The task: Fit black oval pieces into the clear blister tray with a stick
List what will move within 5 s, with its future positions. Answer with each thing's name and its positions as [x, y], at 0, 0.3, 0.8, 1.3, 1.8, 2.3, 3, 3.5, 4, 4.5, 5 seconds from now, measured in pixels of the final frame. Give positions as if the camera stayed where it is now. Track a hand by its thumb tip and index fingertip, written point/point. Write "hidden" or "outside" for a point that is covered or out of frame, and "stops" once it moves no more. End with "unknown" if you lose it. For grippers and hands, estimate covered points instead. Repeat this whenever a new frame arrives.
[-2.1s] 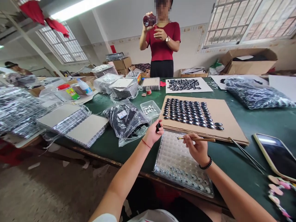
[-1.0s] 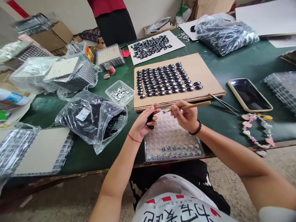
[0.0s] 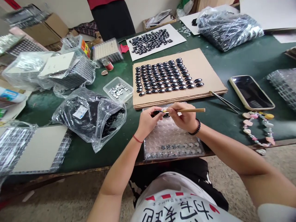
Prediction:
wooden applicator stick: [186, 110] [179, 111] [175, 113] [171, 96] [169, 98] [208, 57] [220, 76] [166, 145] [179, 98] [171, 110] [178, 105]
black oval piece: [156, 113] [158, 113] [158, 113] [159, 112] [161, 110] [198, 69] hidden hidden hidden hidden hidden
left hand: [165, 112]/[163, 110] [166, 113]/[165, 109] [165, 113]/[166, 109] [166, 113]/[166, 106] [166, 113]/[166, 105] [153, 109]/[155, 101] [151, 104]/[150, 106] [141, 107]/[138, 109] [145, 105]/[148, 107] [159, 113]/[162, 112] [153, 108]/[155, 112]
right hand: [168, 110]/[170, 114] [166, 111]/[166, 113] [163, 113]/[165, 117] [164, 105]/[166, 104] [164, 109]/[161, 103] [199, 70]/[199, 68] [214, 72]/[199, 85] [158, 145]/[164, 149] [167, 98]/[166, 103] [161, 112]/[161, 115] [164, 106]/[165, 111]

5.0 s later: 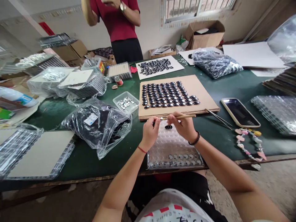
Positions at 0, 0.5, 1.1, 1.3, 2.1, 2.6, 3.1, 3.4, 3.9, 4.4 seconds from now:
wooden applicator stick: [180, 117] [186, 114] [185, 113] [187, 112] [184, 120] [181, 121] [180, 123] [179, 126] [188, 105] [171, 110]
black oval piece: [154, 123] [154, 124] [145, 116] [143, 114] [159, 120] [160, 121] [160, 121] [158, 121] [155, 121] [159, 119]
left hand: [159, 119]/[160, 123] [163, 120]/[163, 116] [131, 106]/[130, 105] [148, 113]/[146, 110] [165, 123]/[163, 118] [166, 124]/[164, 119] [165, 123]/[164, 119] [163, 121]/[164, 119] [156, 116]/[158, 116] [163, 119]/[161, 116]
right hand: [169, 117]/[169, 122] [177, 111]/[172, 115] [181, 108]/[175, 113] [180, 109]/[175, 114] [172, 118]/[170, 121] [170, 120]/[169, 124] [168, 121]/[168, 124] [166, 123]/[168, 128] [186, 102]/[184, 115] [163, 121]/[162, 121]

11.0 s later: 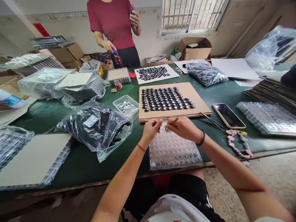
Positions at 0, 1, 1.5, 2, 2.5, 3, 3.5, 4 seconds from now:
wooden applicator stick: [172, 122] [177, 119] [183, 117] [185, 114] [182, 118] [175, 123] [172, 119] [170, 116]
left hand: [162, 121]/[161, 126] [160, 121]/[160, 126] [164, 122]/[164, 121] [141, 112]/[146, 115] [167, 127]/[165, 128] [168, 128]/[166, 125] [167, 127]/[166, 126] [168, 127]/[167, 123]
right hand: [166, 128]/[170, 131] [170, 118]/[170, 123] [174, 115]/[172, 120] [178, 112]/[175, 117] [173, 118]/[172, 121] [169, 122]/[169, 126] [167, 125]/[168, 129] [164, 122]/[163, 121]

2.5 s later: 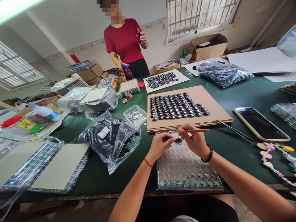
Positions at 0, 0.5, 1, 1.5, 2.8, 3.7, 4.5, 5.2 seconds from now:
wooden applicator stick: [191, 131] [183, 135] [180, 131] [178, 127] [183, 121] [201, 91] [209, 103] [177, 187]
black oval piece: [178, 141] [178, 141] [178, 141] [178, 141] [178, 141] [175, 140] [168, 132] [166, 131]
black oval piece: [166, 139] [169, 137] [168, 138] [169, 138] [172, 130] [198, 98] hidden hidden
left hand: [175, 139]/[173, 140] [176, 141]/[175, 136] [175, 139]/[175, 137] [176, 140]/[175, 134] [144, 128]/[145, 128] [177, 141]/[179, 139] [169, 131]/[173, 132] [171, 129]/[173, 130]
right hand: [180, 130]/[180, 134] [176, 135]/[177, 138] [174, 138]/[176, 142] [171, 135]/[170, 132] [175, 129]/[175, 127] [202, 98]/[199, 97] [202, 107]/[196, 109] [165, 189]/[164, 192]

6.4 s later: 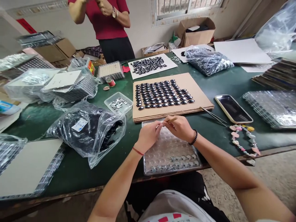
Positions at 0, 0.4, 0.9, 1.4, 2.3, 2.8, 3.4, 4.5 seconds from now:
wooden applicator stick: [171, 120] [173, 118] [180, 112] [189, 109] [175, 121] [175, 122] [176, 122] [166, 113]
black oval piece: [151, 126] [153, 126] [151, 124] [140, 120] [160, 125] [161, 126] [159, 126] [159, 126]
left hand: [162, 125]/[162, 126] [158, 122]/[158, 128] [158, 119]/[158, 118] [147, 113]/[149, 114] [167, 129]/[166, 124] [167, 128]/[166, 124] [167, 128]/[166, 123] [166, 126]/[166, 120]
right hand: [164, 123]/[165, 125] [166, 118]/[168, 123] [171, 113]/[171, 119] [179, 110]/[176, 115] [167, 122]/[167, 125] [167, 123]/[168, 126] [166, 123]/[167, 126] [163, 121]/[162, 120]

